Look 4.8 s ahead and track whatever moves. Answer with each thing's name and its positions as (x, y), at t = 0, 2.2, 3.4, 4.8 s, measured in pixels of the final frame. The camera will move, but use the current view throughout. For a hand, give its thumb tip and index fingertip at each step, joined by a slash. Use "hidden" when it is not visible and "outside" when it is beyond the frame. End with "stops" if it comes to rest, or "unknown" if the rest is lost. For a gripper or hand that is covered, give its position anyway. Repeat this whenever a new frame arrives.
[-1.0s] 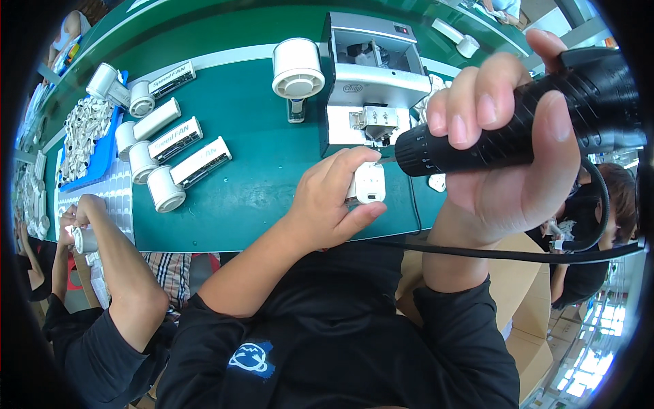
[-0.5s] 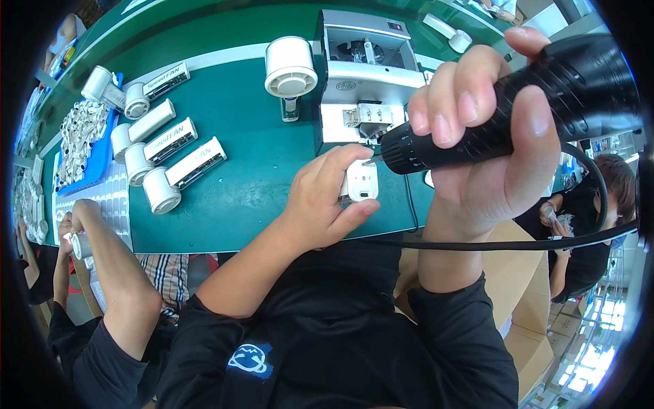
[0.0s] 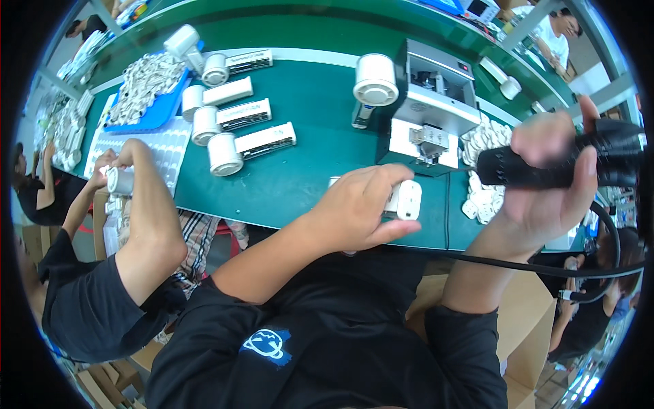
black electric screwdriver: (557, 164) (506, 65) (506, 65) (510, 94)
white handheld fan: (388, 199) (290, 174) stops
white handheld fan: hidden hidden (332, 188) (382, 194)
left hand: (413, 223)/(406, 172) (363, 198)/(364, 197) (342, 195)/(333, 152) (401, 209)/(405, 163)
right hand: (588, 157)/(568, 86) (509, 88)/(515, 83) (488, 165)/(486, 156) (527, 86)/(558, 67)

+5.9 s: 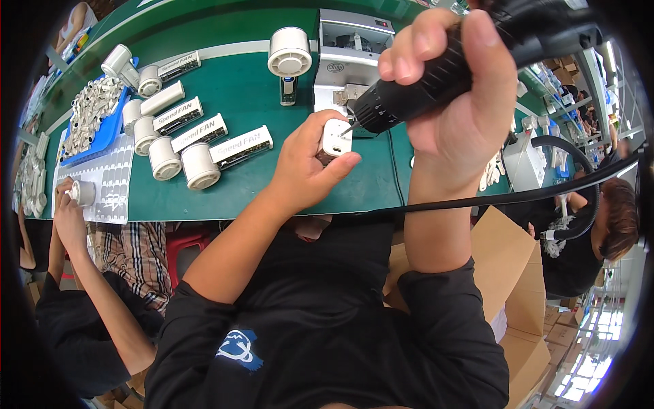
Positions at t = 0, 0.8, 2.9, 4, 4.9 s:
black electric screwdriver: (460, 63) (436, 38) (447, 65) (439, 86) (483, 100)
white handheld fan: (330, 146) (315, 143) (342, 151) (329, 149) (366, 214)
white plastic end cap: (337, 137) (320, 135) (350, 148) (332, 141) (372, 208)
left hand: (356, 156)/(342, 120) (339, 152)/(329, 120) (369, 171)/(354, 127) (351, 162)/(338, 122) (384, 231)/(372, 167)
right hand: (494, 30)/outside (412, 20)/(417, 4) (484, 7)/outside (463, 17)/outside (475, 62)/(453, 35)

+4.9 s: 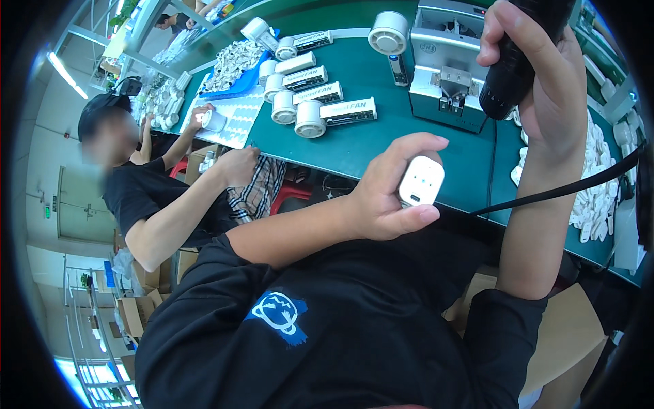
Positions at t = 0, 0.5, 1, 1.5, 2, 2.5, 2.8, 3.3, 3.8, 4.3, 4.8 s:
black electric screwdriver: (523, 51) (529, 24) (499, 2) (512, 6) (511, 1) outside stops
white handheld fan: (414, 186) (396, 193) (303, 11) (337, 44) (331, 43) stops
white handheld fan: hidden hidden hidden hidden hidden hidden hidden (515, 8) (525, 36) (556, 50) (377, 142)
white plastic end cap: (421, 181) (399, 188) outside hidden hidden hidden hidden hidden hidden hidden hidden
left hand: (427, 210)/(432, 139) (412, 217)/(416, 157) outside (376, 51)/(370, 35) (340, 104)/(347, 102) (402, 178)/(405, 179) (411, 178)/(412, 177) (392, 171)/(391, 174) (420, 201)/(403, 205) (389, 159)/(392, 159) (330, 146)/(358, 100)
right hand: (494, 3)/outside (504, 21)/outside (482, 23)/outside (498, 31)/outside (501, 32)/(503, 3) (613, 123)/(600, 103) (403, 205)/(409, 196) (578, 54)/(576, 51) (554, 46)/(559, 42) (559, 86)/(561, 63) (400, 169)/(401, 126)

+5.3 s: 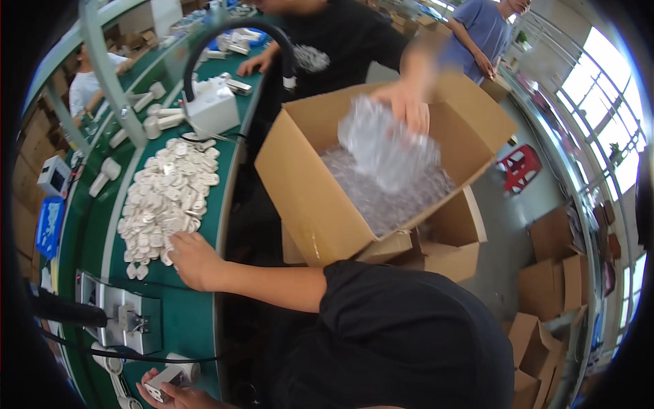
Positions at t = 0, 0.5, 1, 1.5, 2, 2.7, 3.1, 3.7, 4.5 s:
black electric screwdriver: (59, 310) (59, 310) (59, 310) (59, 310) (84, 298) (88, 270) (89, 272) (103, 294) (97, 347)
white handheld fan: (172, 378) (170, 364) (169, 373) (190, 399) (172, 387) (170, 384) (168, 385) (168, 377) (168, 372)
white plastic end cap: hidden (169, 269) (148, 296) (172, 387) (163, 384) (162, 379) (162, 376) (159, 347) (165, 359)
left hand: (155, 386)/(137, 382) (159, 367)/(134, 361) (182, 362)/(150, 351) (192, 400)/(170, 362) (173, 381)/(152, 366) (170, 380)/(149, 366) (170, 375)/(149, 363) (176, 352)/(149, 339) (176, 362)/(151, 350)
right hand: (181, 272)/(172, 255) (185, 263)/(179, 258) (152, 292)/(145, 285) (189, 376)/(174, 379) (56, 310)/(46, 287) (85, 313)/(69, 291) (91, 313)/(75, 290) (64, 274)/(55, 283) unknown

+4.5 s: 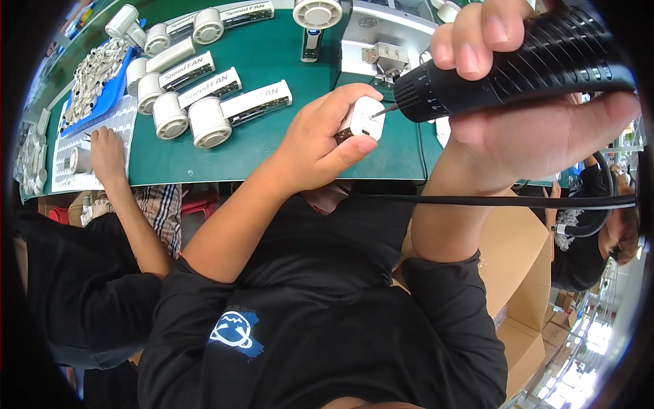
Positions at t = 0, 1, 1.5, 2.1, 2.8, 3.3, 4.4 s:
black electric screwdriver: (516, 70) (499, 67) (498, 58) (497, 50) (485, 46) (483, 43) (430, 35)
white handheld fan: (355, 125) (358, 129) (324, 111) (334, 116) (326, 115) (322, 114) hidden
white plastic end cap: (367, 119) (383, 110) (346, 90) (356, 101) (350, 100) (347, 100) hidden
left hand: (373, 141)/(373, 95) (392, 146)/(383, 96) (348, 116)/(354, 77) (362, 128)/(362, 87) (354, 126)/(357, 83) (353, 125)/(355, 82) unknown

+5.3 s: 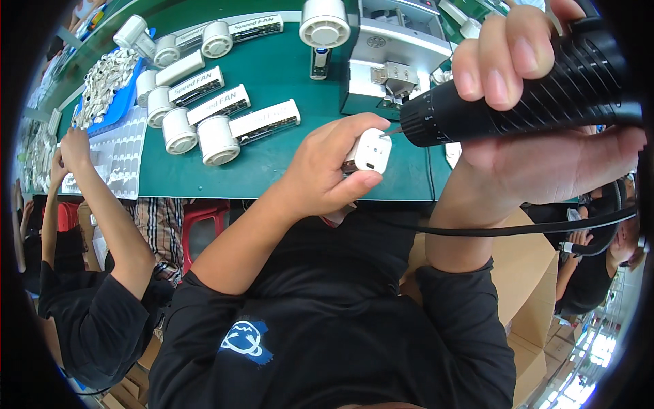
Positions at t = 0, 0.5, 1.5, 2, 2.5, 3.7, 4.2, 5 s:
black electric screwdriver: (521, 92) (535, 121) (562, 117) (544, 79) (506, 28) outside stops
white handheld fan: (362, 155) (363, 156) (238, 42) (233, 40) (227, 52) stops
left hand: (379, 178)/(380, 123) (379, 175)/(381, 122) (293, 58)/(279, 45) (287, 49)/(274, 41) (298, 102)/(305, 101) outside outside outside

